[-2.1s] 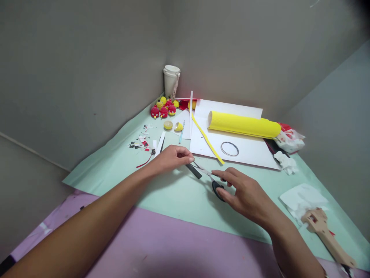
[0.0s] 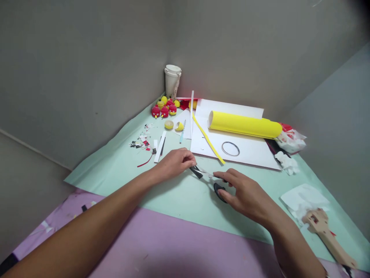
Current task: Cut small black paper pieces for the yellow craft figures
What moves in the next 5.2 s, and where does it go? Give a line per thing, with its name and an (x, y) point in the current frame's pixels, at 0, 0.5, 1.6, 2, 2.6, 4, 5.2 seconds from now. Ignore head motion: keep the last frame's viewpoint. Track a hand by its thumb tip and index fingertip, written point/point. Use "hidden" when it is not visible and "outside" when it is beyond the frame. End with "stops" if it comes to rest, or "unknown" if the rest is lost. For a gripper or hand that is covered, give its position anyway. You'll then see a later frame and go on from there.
left hand: (195, 162)/(194, 166) (196, 165)/(196, 169) (196, 163)/(195, 166) (196, 163)/(194, 166) (197, 162)/(193, 166) (198, 164)/(195, 169) (195, 168)/(191, 174)

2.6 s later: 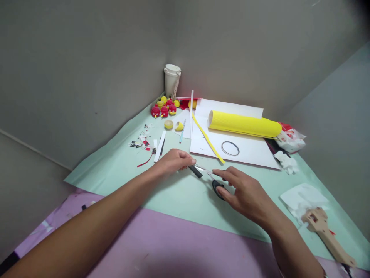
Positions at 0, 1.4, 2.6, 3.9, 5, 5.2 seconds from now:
left hand: (196, 161)/(193, 166) (197, 163)/(195, 169) (194, 168)/(191, 174) (199, 160)/(197, 166) (195, 159)/(192, 164) (194, 159)/(191, 164)
right hand: (221, 187)/(212, 173) (220, 187)/(212, 173) (221, 194)/(210, 179) (224, 188)/(214, 174) (227, 187)/(217, 175) (229, 191)/(217, 179)

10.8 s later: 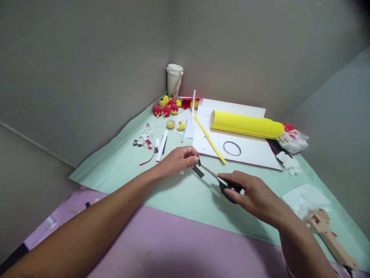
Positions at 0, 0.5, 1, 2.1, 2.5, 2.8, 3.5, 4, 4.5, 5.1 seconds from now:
black-handled scissors: (219, 179) (219, 178) (219, 177) (221, 175) (221, 175) (221, 175) (224, 171) (219, 178) stops
small black paper piece: (199, 162) (199, 161) (199, 160) (200, 156) (200, 155) (200, 155) (200, 156) (200, 161) (202, 164) (202, 164)
right hand: (228, 191)/(216, 179) (228, 189)/(216, 177) (228, 189)/(217, 177) (229, 186)/(218, 174) (228, 186)/(218, 171) (228, 185)/(218, 171) (229, 183)/(221, 169) (228, 189)/(217, 176) stops

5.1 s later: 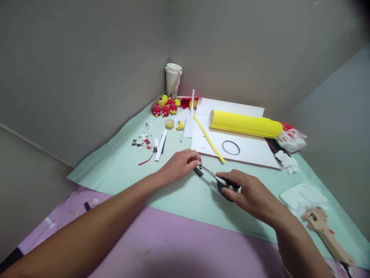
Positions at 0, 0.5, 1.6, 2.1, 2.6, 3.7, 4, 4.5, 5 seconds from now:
left hand: (200, 162)/(200, 166) (199, 161)/(199, 165) (200, 161)/(198, 162) (200, 160)/(197, 162) (200, 161)/(198, 163) (201, 161)/(198, 162) (200, 161)/(198, 162) (199, 162)/(197, 163) (196, 155)/(193, 157)

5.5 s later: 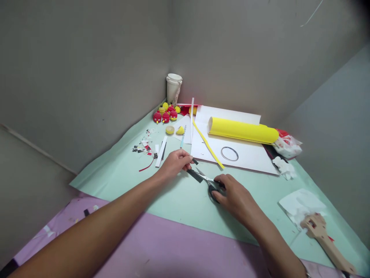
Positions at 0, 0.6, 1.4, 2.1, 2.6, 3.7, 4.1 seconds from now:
black-handled scissors: (209, 182) (214, 191) (214, 191) (214, 191) (214, 191) (208, 184) (226, 181)
small black paper piece: (195, 162) (200, 168) (207, 178) (206, 181) (199, 172) (196, 168) (194, 168)
left hand: (195, 158)/(192, 161) (200, 165)/(196, 164) (209, 181)/(207, 178) (207, 183)/(205, 182) (199, 171)/(196, 171) (196, 168)/(194, 168) (194, 168)/(193, 169)
right hand: (216, 192)/(215, 184) (219, 187)/(215, 178) (210, 181)/(210, 185) (210, 182)/(208, 185) (210, 181)/(208, 184) (215, 193)/(210, 187) (230, 189)/(224, 177)

